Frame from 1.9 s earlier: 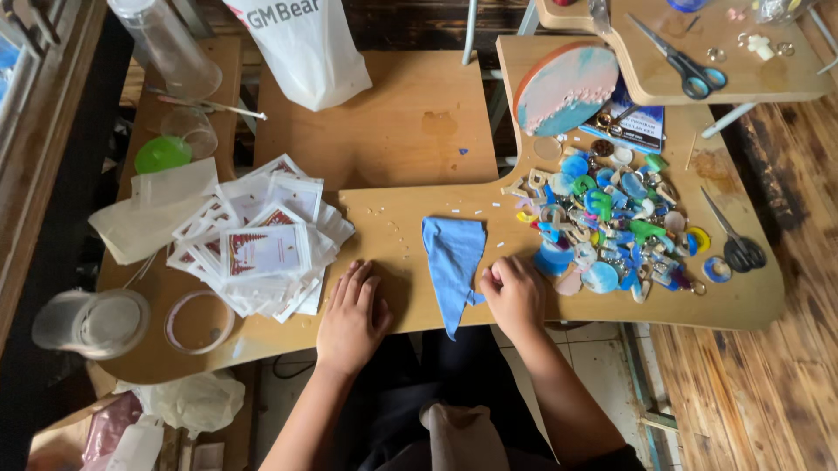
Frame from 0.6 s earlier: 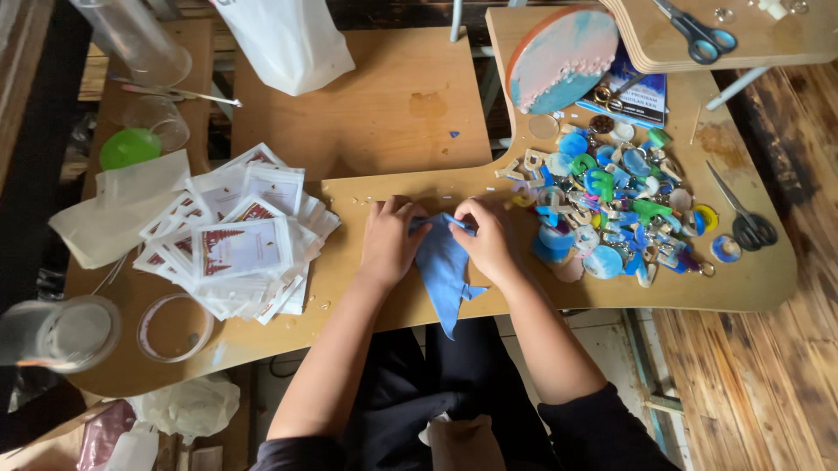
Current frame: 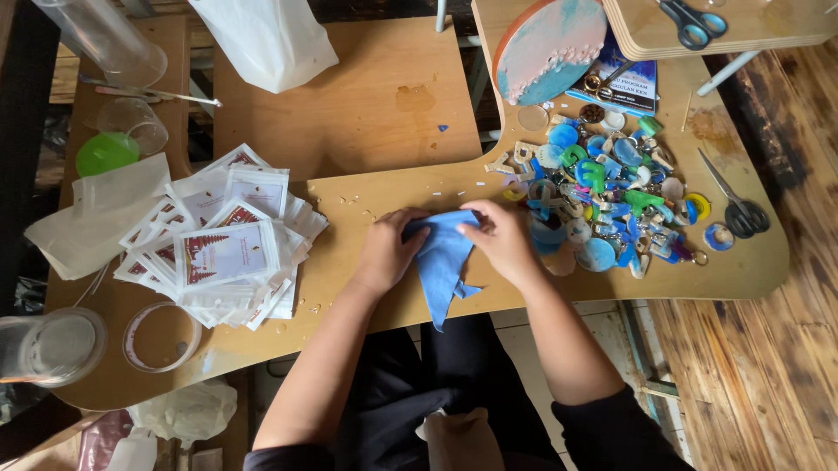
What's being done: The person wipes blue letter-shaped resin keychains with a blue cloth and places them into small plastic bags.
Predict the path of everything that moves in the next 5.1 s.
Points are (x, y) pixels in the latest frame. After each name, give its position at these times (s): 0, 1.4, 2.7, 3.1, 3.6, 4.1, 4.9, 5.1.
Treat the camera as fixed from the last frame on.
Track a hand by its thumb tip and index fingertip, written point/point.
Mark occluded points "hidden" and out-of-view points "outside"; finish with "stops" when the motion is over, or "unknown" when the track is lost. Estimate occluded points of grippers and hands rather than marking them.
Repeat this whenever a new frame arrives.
blue cloth: (444, 254) (447, 269) (447, 267) (448, 268) (448, 268) (443, 274) stops
blue letter F resin keychain: hidden hidden hidden (610, 164) (619, 164) (534, 189) (419, 235) (417, 233)
bright blue cross-shaped letter keychain: hidden (516, 209) (531, 201) (544, 215) stops
left hand: (427, 230)/(428, 217) (437, 243)/(438, 229) (433, 242)/(435, 229) (433, 242)/(436, 230) (432, 240)/(434, 233) (424, 226)/(428, 218) (412, 226)/(434, 215) (408, 227)/(434, 210)
right hand: (461, 231)/(462, 209) (525, 206)/(525, 195) (527, 205)/(542, 204) (612, 183)/(603, 171) (616, 175)/(626, 162) (542, 185)/(538, 164) (443, 222)/(440, 212) (472, 226)/(476, 213)

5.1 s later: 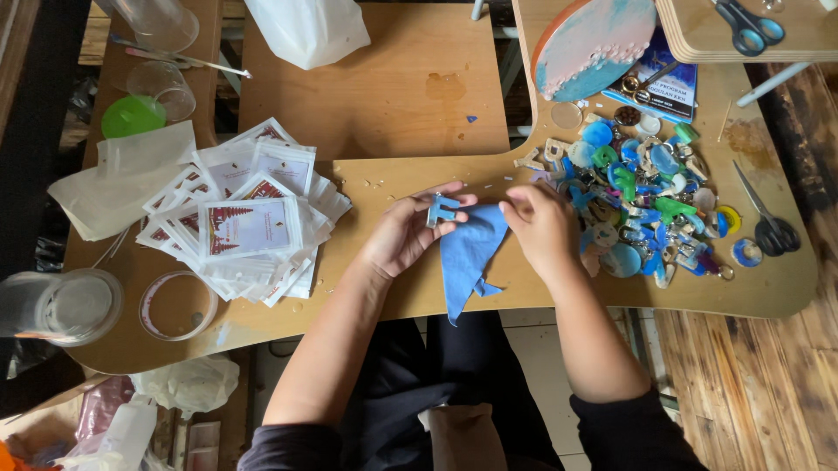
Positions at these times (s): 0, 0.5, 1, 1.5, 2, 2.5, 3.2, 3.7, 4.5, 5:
blue cloth: (469, 254) (468, 251) (525, 198) (486, 220) (487, 226) (514, 186) (441, 191) (471, 184) (455, 175) (461, 169)
blue letter F resin keychain: (443, 209) (441, 205) (438, 203) (439, 220) (437, 218) (423, 195) (434, 189) (442, 184) (437, 190) (436, 179)
left hand: (434, 203)/(462, 186) (428, 196)/(452, 178) (429, 195)/(438, 185) (466, 230)/(464, 219) (463, 222)/(460, 216) (403, 180)/(438, 162) (413, 173)/(441, 161) (435, 180)/(442, 173) (432, 173)/(440, 176) (424, 168)/(434, 173)
right hand: (500, 207)/(505, 193) (488, 230)/(492, 221) (558, 189)/(561, 186) (478, 222)/(494, 187) (491, 226)/(484, 200) (514, 174)/(513, 164) (423, 212)/(437, 190) (459, 179)/(464, 184) (468, 186)/(450, 173) (467, 185)/(455, 175)

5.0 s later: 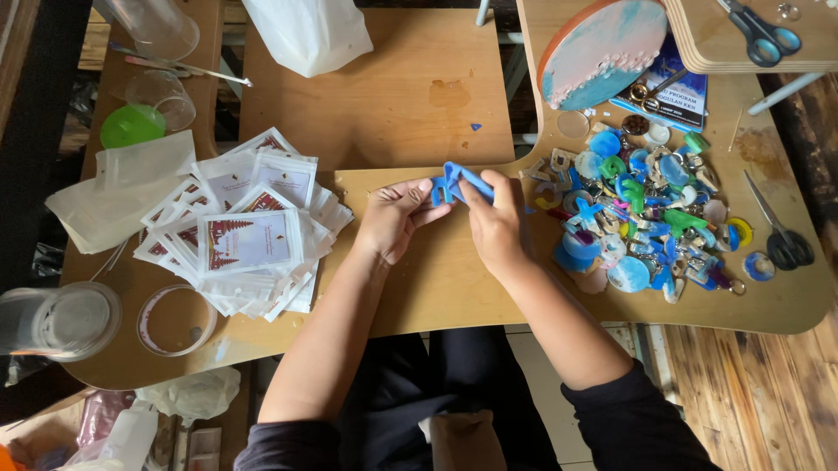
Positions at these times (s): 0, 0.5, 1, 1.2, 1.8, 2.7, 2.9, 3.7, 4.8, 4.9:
blue cloth: (466, 183) (441, 204) (442, 204) (451, 189) (452, 185) (451, 199) (442, 205) (442, 192) (448, 203) (468, 179)
left hand: (428, 180)/(439, 184) (423, 180)/(433, 179) (425, 179)/(433, 179) (430, 180)/(439, 180) (434, 183)/(445, 184) (434, 187)/(442, 173) (427, 184)/(433, 163) (431, 189)/(430, 160) (422, 182)/(423, 159) (422, 182)/(423, 160)
right hand: (472, 197)/(459, 186) (450, 212)/(435, 204) (451, 210)/(437, 204) (459, 202)/(446, 192) (459, 202)/(448, 189) (453, 211)/(451, 202) (455, 212)/(437, 205) (458, 206)/(439, 190) (459, 210)/(442, 209) (479, 200)/(460, 192)

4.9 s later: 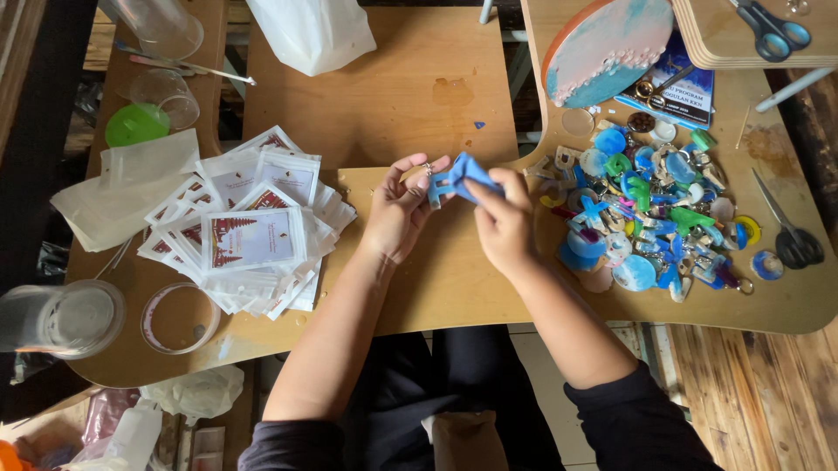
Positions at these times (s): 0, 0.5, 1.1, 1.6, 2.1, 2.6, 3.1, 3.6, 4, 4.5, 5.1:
blue cloth: (471, 177) (453, 176) (462, 199) (457, 200) (461, 194) (462, 196) (461, 193) (479, 217) (453, 216) (455, 212) (480, 210)
blue letter F resin keychain: (440, 187) (454, 211) (446, 213) (445, 215) (446, 211) (445, 210) (445, 210) (449, 196) (442, 185) (444, 186) (454, 198)
left hand: (425, 180)/(426, 158) (443, 196)/(437, 162) (437, 195)/(432, 158) (438, 195)/(432, 158) (437, 193)/(432, 159) (435, 190)/(431, 159) (437, 192)/(432, 159) (437, 187)/(425, 161) (434, 180)/(418, 162) (436, 182)/(418, 164) (444, 188)/(432, 168)
right hand: (483, 197)/(463, 190) (472, 192)/(446, 182) (476, 212)/(455, 199) (480, 210)/(459, 199) (468, 203)/(469, 199) (464, 202)/(466, 203) (465, 204)/(465, 200) (472, 207)/(476, 195) (448, 222)/(455, 200) (453, 222)/(454, 206) (466, 192)/(470, 192)

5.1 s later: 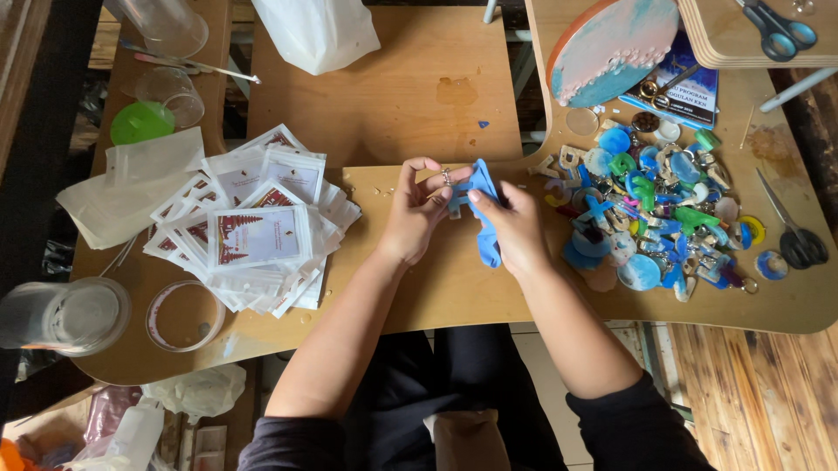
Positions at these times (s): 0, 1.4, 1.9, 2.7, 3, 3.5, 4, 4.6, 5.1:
blue cloth: (484, 209) (485, 197) (463, 203) (500, 211) (553, 244) stops
small plastic bag with red tree print: (259, 235) (259, 235) (259, 235) (259, 235) (259, 235) (259, 235) (274, 233) (243, 237) (282, 244)
left hand: (448, 187)/(436, 167) (460, 191)/(457, 185) (451, 188)/(451, 183) (452, 184)/(449, 182) (457, 189)/(453, 182) (363, 210)/(360, 180) (284, 241)/(281, 199) (258, 247)/(241, 199) (268, 240)/(253, 225)
right hand: (470, 192)/(474, 191) (471, 190)/(477, 190) (467, 216)/(462, 199) (486, 232)/(506, 202) (468, 200)/(474, 182) (463, 200)/(462, 190) stops

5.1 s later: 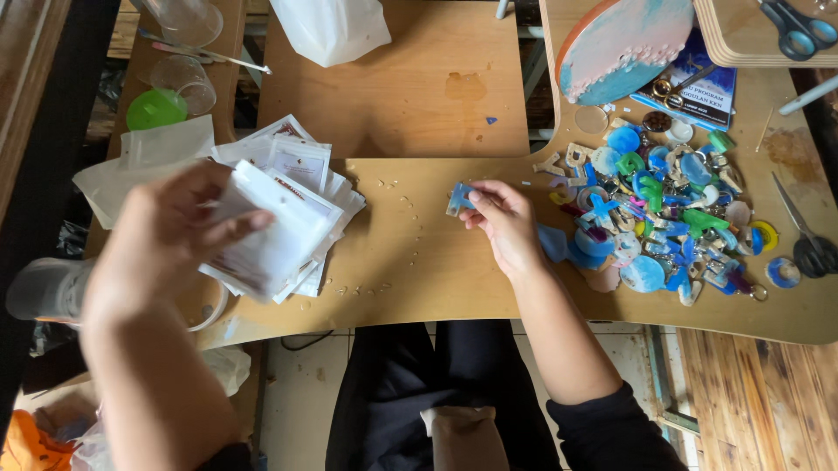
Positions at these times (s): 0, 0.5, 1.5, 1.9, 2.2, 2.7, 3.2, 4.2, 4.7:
blue letter F resin keychain: (460, 199) (471, 195) (482, 185) (482, 185) (482, 185) (482, 185) (484, 184) (488, 182) (472, 188)
small plastic bag with red tree print: (271, 229) (427, 233) (442, 239) (441, 242) (436, 243) (439, 249) (450, 240) (448, 254) (446, 253)
left hand: (266, 228)/(253, 213) (432, 208)/(426, 200) (443, 200)/(444, 184) (447, 197)/(438, 198) (450, 200)/(442, 202) (453, 206)/(458, 213) (455, 214)/(459, 213) (461, 231)/(466, 217) (460, 227)/(468, 218)
right hand: (470, 196)/(469, 187) (481, 190)/(474, 176) (469, 199)/(469, 196) (465, 203)/(467, 203) (471, 195)/(469, 200) (463, 217)/(464, 212) (472, 207)/(470, 199) (489, 181)/(487, 155) (479, 187)/(481, 173)

